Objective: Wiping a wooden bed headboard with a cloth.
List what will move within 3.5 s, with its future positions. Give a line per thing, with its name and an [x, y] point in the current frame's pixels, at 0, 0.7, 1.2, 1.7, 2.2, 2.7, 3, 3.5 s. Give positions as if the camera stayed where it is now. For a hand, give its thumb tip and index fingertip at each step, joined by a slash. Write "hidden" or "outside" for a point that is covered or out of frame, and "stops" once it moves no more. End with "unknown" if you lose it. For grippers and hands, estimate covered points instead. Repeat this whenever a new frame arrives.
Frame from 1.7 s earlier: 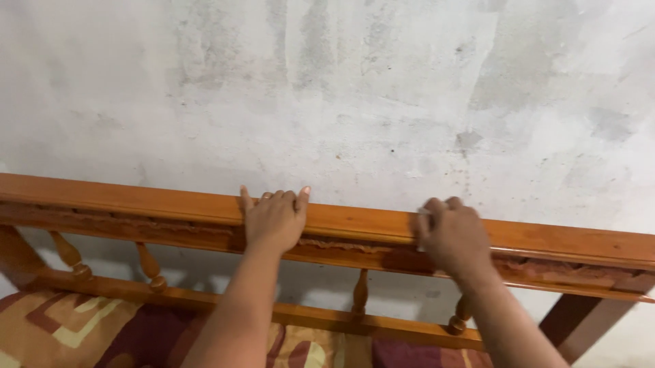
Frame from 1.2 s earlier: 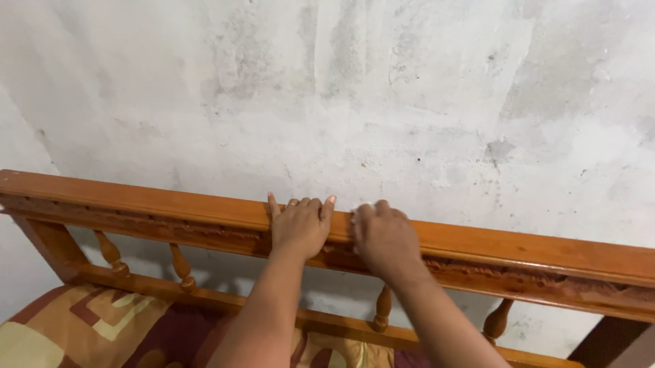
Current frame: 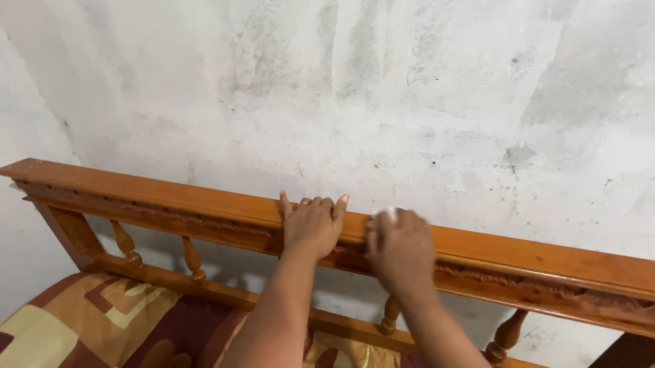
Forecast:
white cleaning cloth: [388, 215] [387, 213] [386, 212] [374, 228] [361, 243] [434, 238] [435, 243] [437, 248]
left hand: [343, 198]/[330, 216] [346, 196]/[332, 217] [306, 185]/[297, 160] [220, 214]/[216, 195] [181, 252]/[183, 228] [173, 282]/[171, 259] [208, 264]/[201, 250] [386, 185]/[372, 177]

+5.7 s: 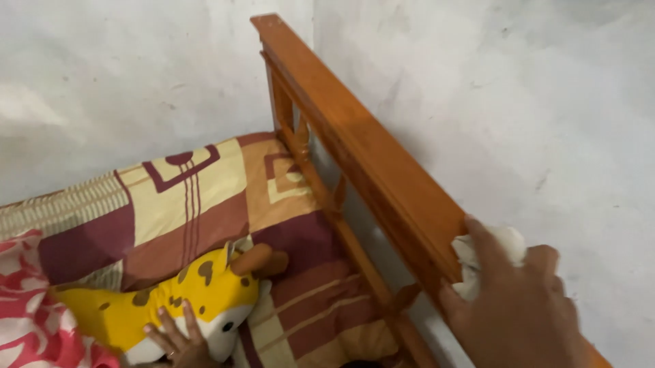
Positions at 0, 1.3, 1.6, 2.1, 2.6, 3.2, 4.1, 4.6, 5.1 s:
white cleaning cloth: [485, 258] hidden [474, 240] [473, 222] outside outside hidden hidden hidden
left hand: [203, 325]/[183, 302] [273, 295]/[208, 271] [451, 212]/[355, 185] [451, 205]/[349, 178] [446, 204]/[350, 182] [459, 250]/[366, 216] unknown

